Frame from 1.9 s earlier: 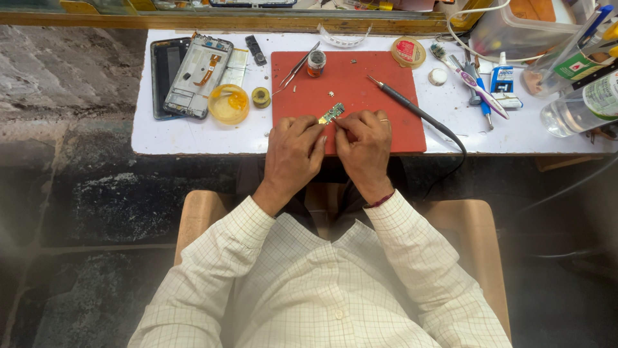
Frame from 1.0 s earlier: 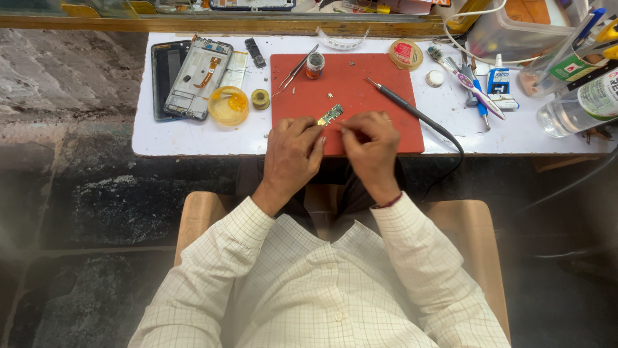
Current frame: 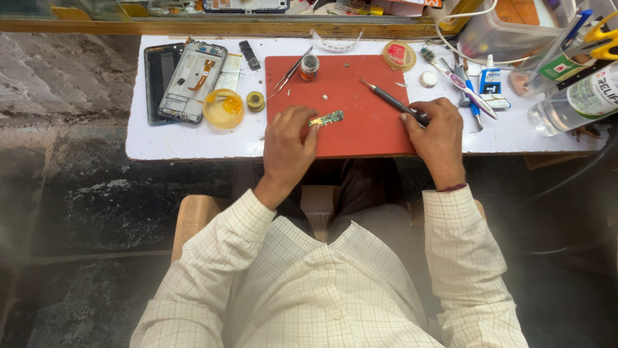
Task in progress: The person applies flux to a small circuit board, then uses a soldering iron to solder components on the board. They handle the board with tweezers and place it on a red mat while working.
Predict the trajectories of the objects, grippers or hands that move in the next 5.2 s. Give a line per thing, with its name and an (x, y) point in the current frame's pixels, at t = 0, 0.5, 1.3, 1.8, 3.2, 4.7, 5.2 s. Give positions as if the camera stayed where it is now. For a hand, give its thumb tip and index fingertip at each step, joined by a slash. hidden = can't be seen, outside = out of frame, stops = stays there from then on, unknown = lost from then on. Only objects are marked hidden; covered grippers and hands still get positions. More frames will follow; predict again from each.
black soldering iron: (400, 105) (379, 141) (445, 166) (397, 118) (397, 162) (377, 164) (377, 165)
left hand: (317, 126)/(316, 114) (393, 146)/(398, 157) (355, 162)/(342, 163) (317, 129)/(312, 122) stops
right hand: (406, 113)/(413, 108) (392, 177)/(398, 173) (484, 173)/(443, 158) (373, 111)/(371, 100) (381, 158)/(386, 147) (358, 152)/(363, 145) (356, 152)/(362, 145)

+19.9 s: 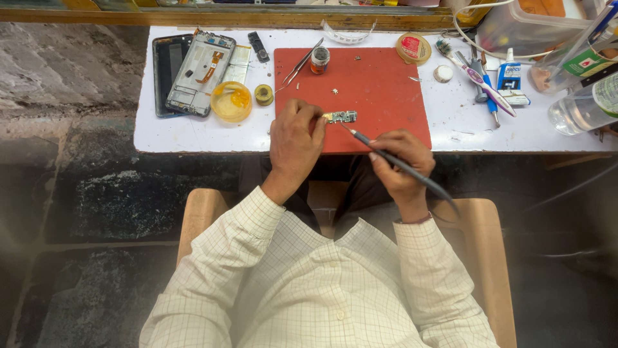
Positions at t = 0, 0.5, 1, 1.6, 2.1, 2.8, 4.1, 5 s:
black soldering iron: (397, 161) (439, 147) (436, 147) (424, 151) (412, 146) (401, 145) (399, 146) (404, 161)
small yellow solder wire spool: (264, 95) (264, 95) (268, 93) (272, 92) (303, 119) (306, 129) (307, 128) (276, 100)
left hand: (324, 119)/(321, 116) (281, 105)/(269, 80) (282, 101)/(276, 84) (280, 96)/(267, 86) (314, 113)/(314, 106) (326, 126)/(324, 122) (326, 124)/(324, 121) (283, 106)/(279, 93)
right hand: (373, 152)/(375, 143) (430, 145)/(429, 133) (432, 143)/(427, 134) (423, 148)/(419, 139) (407, 142)/(403, 134) (391, 140)/(388, 131) (392, 144)/(389, 135) (378, 150)/(383, 140)

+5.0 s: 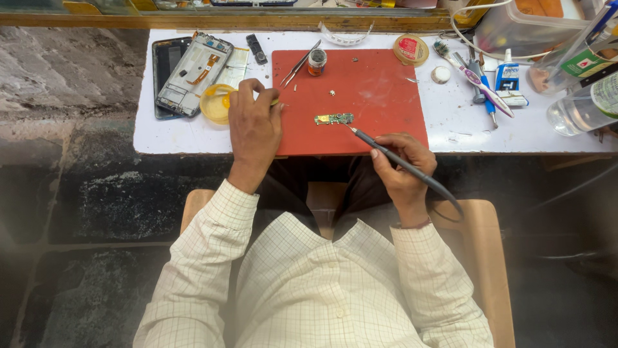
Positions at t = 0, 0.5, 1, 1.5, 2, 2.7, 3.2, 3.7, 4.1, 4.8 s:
black soldering iron: (402, 162) (389, 164) (386, 165) (385, 166) (385, 166) (387, 167) (391, 167) (391, 168) (390, 167) (454, 99)
left hand: (281, 107)/(277, 94) (323, 128)/(318, 116) stops
right hand: (376, 151)/(381, 141) (365, 150)/(368, 139) (367, 152)/(369, 143) (365, 153)/(366, 142) (365, 152)/(366, 142) (367, 154)/(368, 145) (371, 153)/(372, 143) (372, 154)/(373, 144) (372, 155)/(374, 145) (460, 102)/(447, 95)

